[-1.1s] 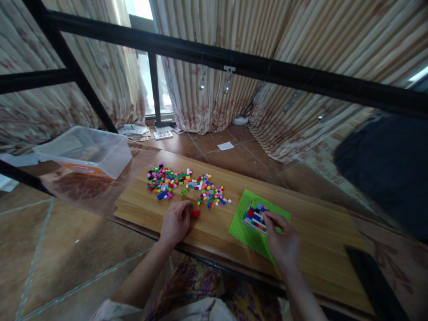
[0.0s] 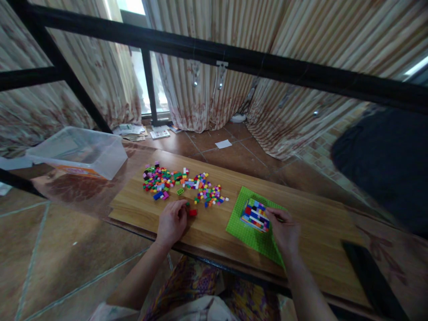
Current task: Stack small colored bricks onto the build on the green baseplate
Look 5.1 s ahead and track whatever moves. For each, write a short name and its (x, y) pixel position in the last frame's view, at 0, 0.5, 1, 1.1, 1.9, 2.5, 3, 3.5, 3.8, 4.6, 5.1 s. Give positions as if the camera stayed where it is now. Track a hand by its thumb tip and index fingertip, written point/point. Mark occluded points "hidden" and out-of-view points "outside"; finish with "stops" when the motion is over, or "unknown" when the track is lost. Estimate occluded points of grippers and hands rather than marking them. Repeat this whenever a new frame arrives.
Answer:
light blue brick: hidden hidden hidden hidden hidden hidden hidden hidden hidden (201, 204) (240, 222)
large dark blue brick: (157, 196) (157, 196) (157, 196) (157, 196) (157, 196) (174, 197) (188, 198) stops
left hand: (184, 208)/(189, 204) (184, 208)/(188, 204) (184, 208)/(189, 204) (184, 208)/(189, 204) (179, 210)/(186, 203) (172, 204)/(176, 194) (163, 199)/(163, 184) (172, 203)/(176, 193) (176, 201)/(184, 192) (202, 208)/(201, 200) (239, 225)/(238, 220)
right hand: (267, 211)/(267, 211) (266, 211)/(266, 210) (275, 210)/(272, 208) (270, 207)/(267, 206) (270, 210)/(267, 208) (272, 214)/(272, 214) (273, 215)/(273, 215) (272, 216)/(272, 214) (272, 214)/(270, 213) (266, 219)/(260, 214) (240, 230)/(237, 219)

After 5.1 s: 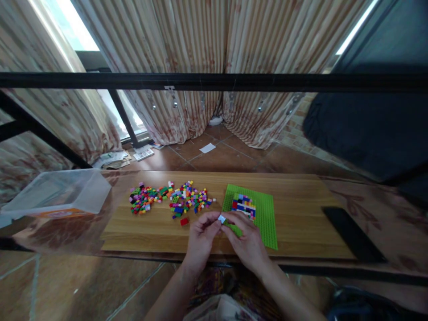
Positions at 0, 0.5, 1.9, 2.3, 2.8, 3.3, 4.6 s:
red brick: (185, 221) (185, 221) (185, 221) (185, 221) (185, 221) (185, 221) (244, 209)
light blue brick: (221, 218) (263, 204) (253, 200) stops
left hand: (221, 222)/(222, 217) (227, 227)/(227, 218) (223, 234)/(229, 228) (223, 234)/(229, 228) (231, 246)/(239, 238) (175, 229)/(180, 220) (160, 216)/(165, 214)
right hand: (224, 226)/(219, 216) (263, 206)/(259, 203) (253, 199)/(251, 199) (254, 198)/(252, 197) (261, 229)/(261, 224) (230, 236)/(227, 232) (246, 212)/(246, 208)

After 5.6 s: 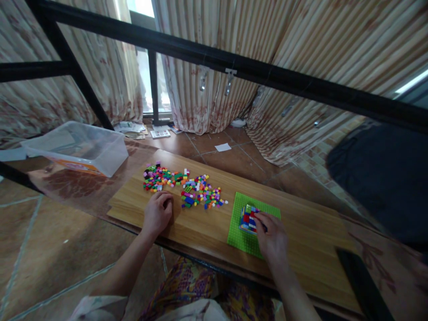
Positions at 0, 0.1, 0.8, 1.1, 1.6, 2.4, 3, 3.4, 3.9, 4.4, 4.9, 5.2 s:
small purple brick: hidden hidden hidden hidden hidden (205, 217) (250, 213) (249, 213) (247, 211) hidden hidden hidden
right hand: (256, 219)/(252, 216) (257, 219)/(252, 216) (256, 220)/(250, 217) (256, 220)/(249, 216) (228, 229)/(222, 226) (207, 217)/(205, 218) (252, 218)/(249, 214) (250, 216)/(249, 213) (248, 221)/(248, 212) (246, 225)/(248, 212) (256, 223)/(258, 209) (221, 245)/(217, 234)

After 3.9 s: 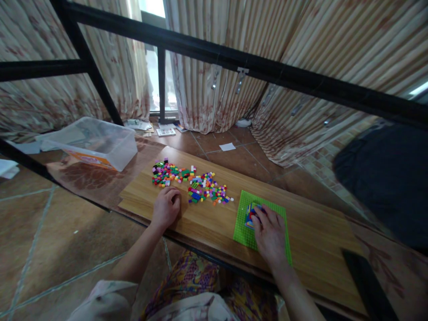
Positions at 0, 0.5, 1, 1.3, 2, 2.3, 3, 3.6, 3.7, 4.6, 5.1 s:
large dark blue brick: (195, 196) (195, 196) (195, 196) (195, 196) (195, 196) (214, 203) (269, 221) (266, 215) stops
right hand: (254, 217)/(254, 209) (252, 222)/(254, 210) (262, 220)/(265, 207) (228, 239)/(224, 228) (201, 202)/(194, 197) (198, 198)/(192, 194) (272, 228)/(270, 220) (268, 217)/(269, 215) (268, 217)/(270, 214) (265, 221)/(265, 214) (267, 222)/(264, 213)

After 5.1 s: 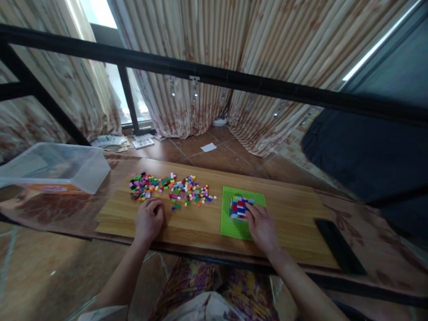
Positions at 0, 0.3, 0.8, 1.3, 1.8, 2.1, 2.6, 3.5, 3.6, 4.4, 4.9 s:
small pale pink brick: hidden hidden hidden hidden hidden hidden hidden hidden hidden (209, 207) (259, 207)
right hand: (247, 212)/(245, 204) (246, 223)/(242, 217) (201, 236)/(195, 236) (206, 206)/(202, 202) (195, 204)/(195, 201) (201, 210)/(200, 203) (202, 208)/(199, 206) (208, 213)/(205, 207) (207, 212)/(203, 209) (210, 212)/(204, 211) (262, 208)/(257, 207)

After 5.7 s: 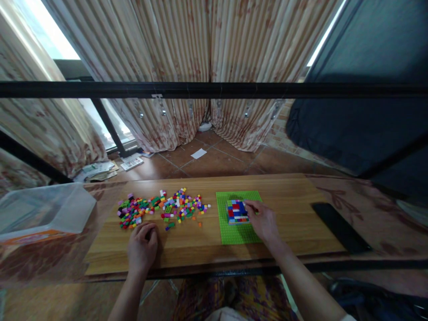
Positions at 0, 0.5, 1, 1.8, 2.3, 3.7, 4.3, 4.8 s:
small yellow brick: hidden hidden hidden hidden hidden (208, 221) (245, 204) (246, 200)
right hand: (247, 206)/(243, 204) (246, 204)/(245, 203) (244, 203)/(248, 201) (240, 204)/(243, 200) (239, 202)/(242, 200) (211, 225)/(206, 226) (247, 206)/(245, 204) (243, 203)/(244, 198)

